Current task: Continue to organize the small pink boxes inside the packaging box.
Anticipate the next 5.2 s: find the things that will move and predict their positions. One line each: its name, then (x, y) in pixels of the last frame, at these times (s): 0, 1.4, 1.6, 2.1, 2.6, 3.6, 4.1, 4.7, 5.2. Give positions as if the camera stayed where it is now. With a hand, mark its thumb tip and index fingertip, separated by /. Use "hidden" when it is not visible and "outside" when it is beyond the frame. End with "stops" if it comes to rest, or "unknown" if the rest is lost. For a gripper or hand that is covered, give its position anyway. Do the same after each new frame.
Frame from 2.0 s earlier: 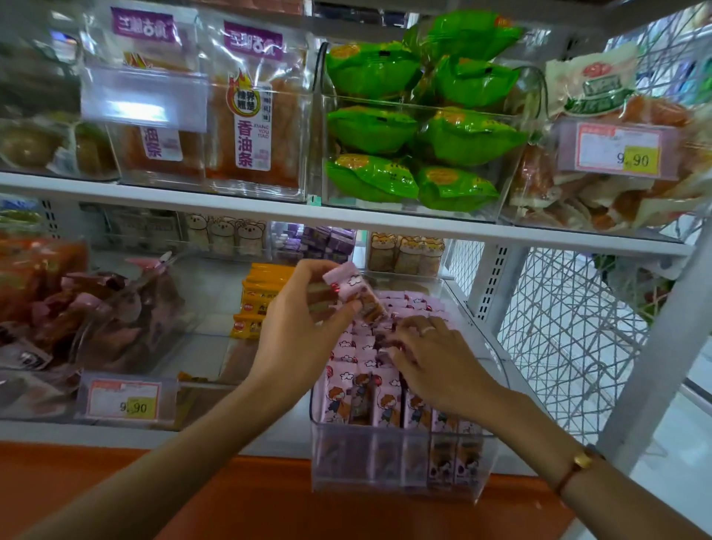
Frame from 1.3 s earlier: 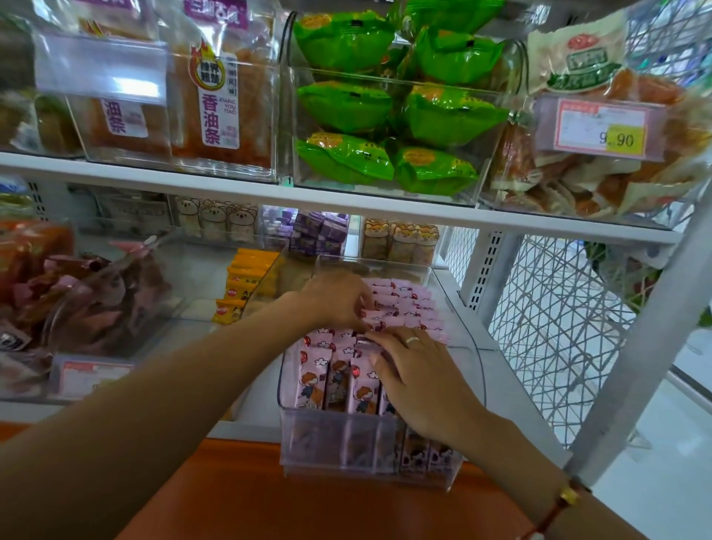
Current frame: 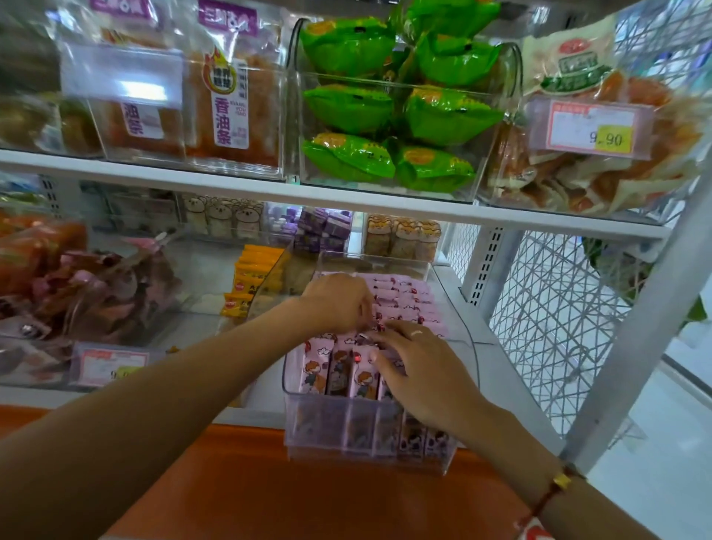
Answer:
pink cartoon snack packet: hidden (374, 289) (381, 304) (378, 333) (379, 341) (379, 303) (348, 288) (357, 302) (362, 317)
left hand: (375, 318)/(370, 317) (377, 334)/(364, 292) (366, 332)/(373, 284) (369, 322)/(384, 322) (371, 318)/(384, 347) (375, 325)/(366, 291) (341, 285)/(335, 246) (369, 303)/(368, 270) (370, 324)/(373, 295)
right hand: (370, 347)/(364, 327) (374, 311)/(364, 301) (381, 302)/(377, 292) (389, 294)/(385, 292) (390, 289)/(414, 301) (394, 295)/(396, 273) (369, 315)/(368, 284) (361, 359)/(361, 336) (363, 360)/(360, 328)

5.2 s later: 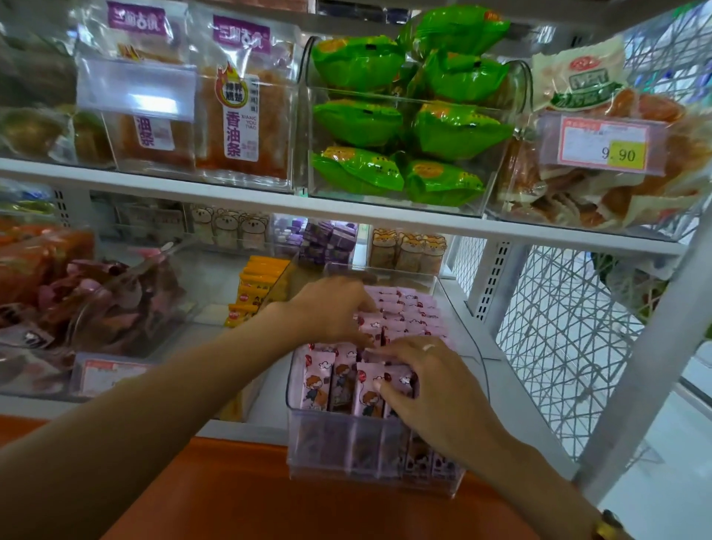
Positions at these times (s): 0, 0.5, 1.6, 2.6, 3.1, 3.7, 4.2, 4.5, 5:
pink cartoon snack packet: hidden hidden (386, 320) (382, 354) (374, 305) (368, 301) (351, 293) (357, 298) (368, 334)
left hand: (377, 338)/(379, 308) (395, 334)/(391, 323) (359, 327)/(360, 291) (376, 341)/(384, 355) (381, 335)/(367, 272) (363, 340)/(362, 299) (342, 293)/(335, 252) (353, 300)/(343, 264) (375, 338)/(377, 304)
right hand: (370, 375)/(367, 342) (385, 374)/(369, 349) (379, 326)/(388, 306) (392, 318)/(381, 331) (402, 308)/(393, 285) (383, 339)/(390, 283) (378, 344)/(383, 308) (369, 385)/(361, 351) (372, 387)/(363, 360)

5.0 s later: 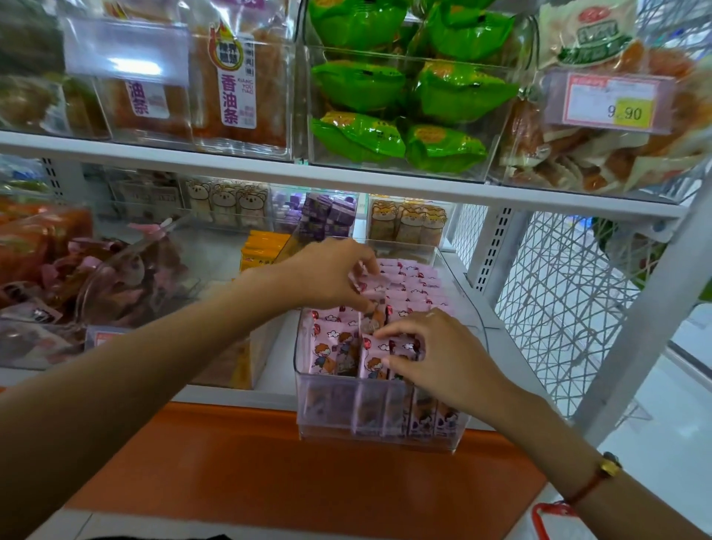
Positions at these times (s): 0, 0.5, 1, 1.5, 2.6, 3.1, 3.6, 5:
pink cartoon snack packet: (373, 376) (373, 376) (373, 376) (378, 364) (398, 272) (396, 316) (402, 302) (364, 302)
left hand: (377, 306)/(379, 274) (362, 334)/(364, 302) (370, 314)/(379, 297) (387, 362)/(396, 329) (387, 297)/(378, 266) (392, 310)/(392, 311) (371, 305)/(397, 309) (376, 306)/(371, 247)
right hand: (376, 353)/(367, 328) (366, 341)/(369, 301) (392, 336)/(376, 305) (395, 342)/(387, 321) (409, 278)/(392, 269) (412, 288)/(398, 292) (398, 286)/(417, 275) (393, 345)/(389, 305)

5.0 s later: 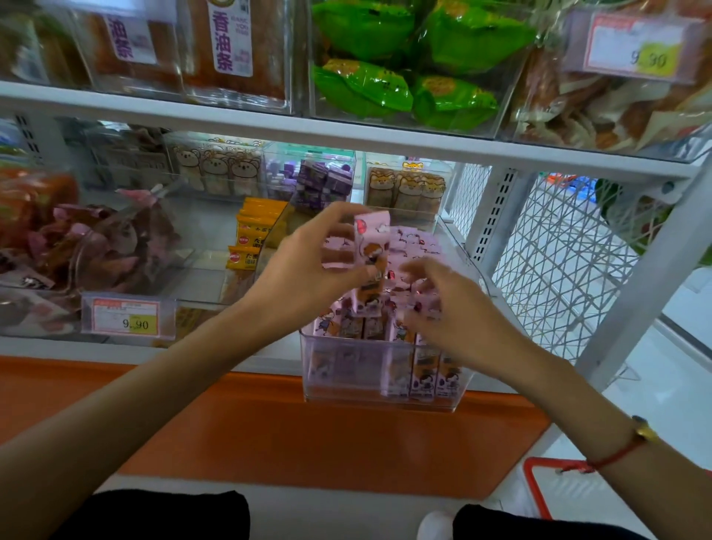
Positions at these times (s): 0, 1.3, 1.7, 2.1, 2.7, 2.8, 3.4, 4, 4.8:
pink cartoon snack packet: (370, 263) (377, 324) (375, 338) stops
pink cartoon snack packet: hidden hidden hidden hidden hidden hidden (376, 218) (402, 240) (398, 279)
left hand: (382, 267)/(377, 206) (314, 285)/(318, 249) (325, 288)/(305, 242) (369, 226)/(389, 214) (393, 225)/(387, 222) (392, 212)/(388, 212) (353, 192)/(356, 198) (400, 282)/(389, 233) (412, 276)/(407, 287)
right hand: (397, 308)/(392, 268) (368, 309)/(367, 279) (366, 316)/(367, 277) (463, 277)/(461, 242) (466, 278)/(462, 251) (465, 278)/(461, 250) (376, 246)/(387, 211) (389, 248)/(388, 245) (410, 241)/(403, 245)

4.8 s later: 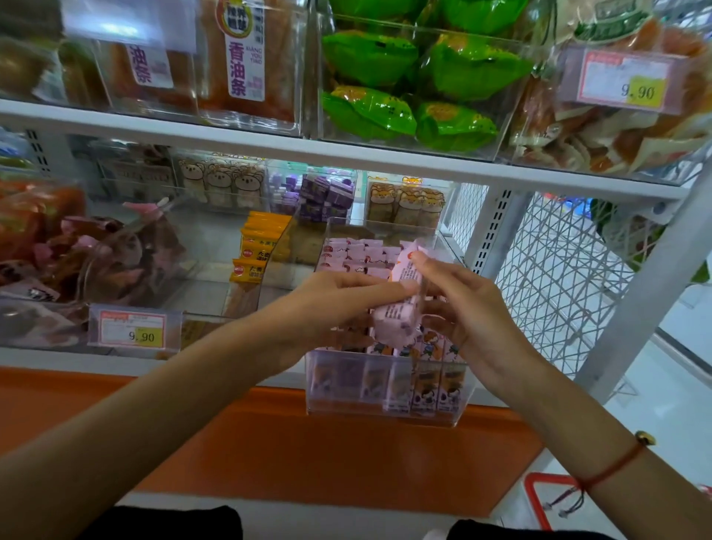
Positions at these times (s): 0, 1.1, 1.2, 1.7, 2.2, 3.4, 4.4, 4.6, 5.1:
pink cartoon snack packet: (402, 295) (399, 260) (400, 263) (398, 309) (377, 239) (400, 223) hidden hidden hidden
left hand: (417, 294)/(411, 304) (395, 280)/(388, 221) (392, 281)/(388, 237) (410, 289)/(393, 318) (389, 252)/(366, 215) (404, 233)/(399, 204) (318, 280)/(315, 252) (323, 281)/(316, 259) (322, 284)/(316, 260)
right hand: (414, 259)/(406, 262) (416, 285)/(414, 245) (418, 289)/(415, 245) (415, 267)/(403, 275) (397, 279)/(392, 244) (472, 293)/(466, 270) (468, 310)/(464, 291) (452, 267)/(454, 239) (389, 251)/(389, 247)

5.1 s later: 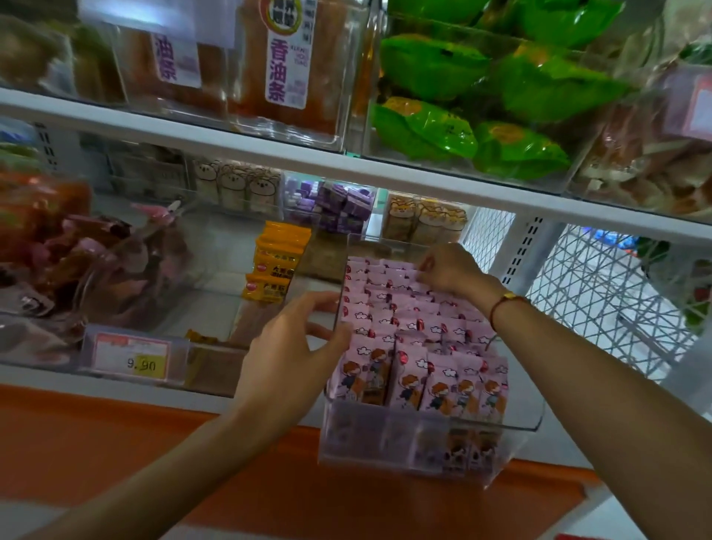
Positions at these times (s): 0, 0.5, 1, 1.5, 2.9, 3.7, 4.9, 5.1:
pink cartoon snack packet: (421, 278) (456, 255) (427, 323) (442, 311) (456, 313) (440, 322) (419, 258) (418, 248)
left hand: (351, 319)/(345, 289) (365, 268)/(354, 239) (448, 369)/(420, 304) (441, 355)/(434, 294) (439, 318)/(423, 304) (405, 345)/(417, 289) (408, 262)/(411, 246) (420, 245)/(411, 228)
right hand: (415, 275)/(415, 271) (491, 241)/(491, 235) (474, 293)/(456, 289) (440, 300)/(451, 283) (475, 350)/(458, 275) (462, 346)/(474, 309) (424, 322)/(458, 251) (419, 345)/(413, 295)

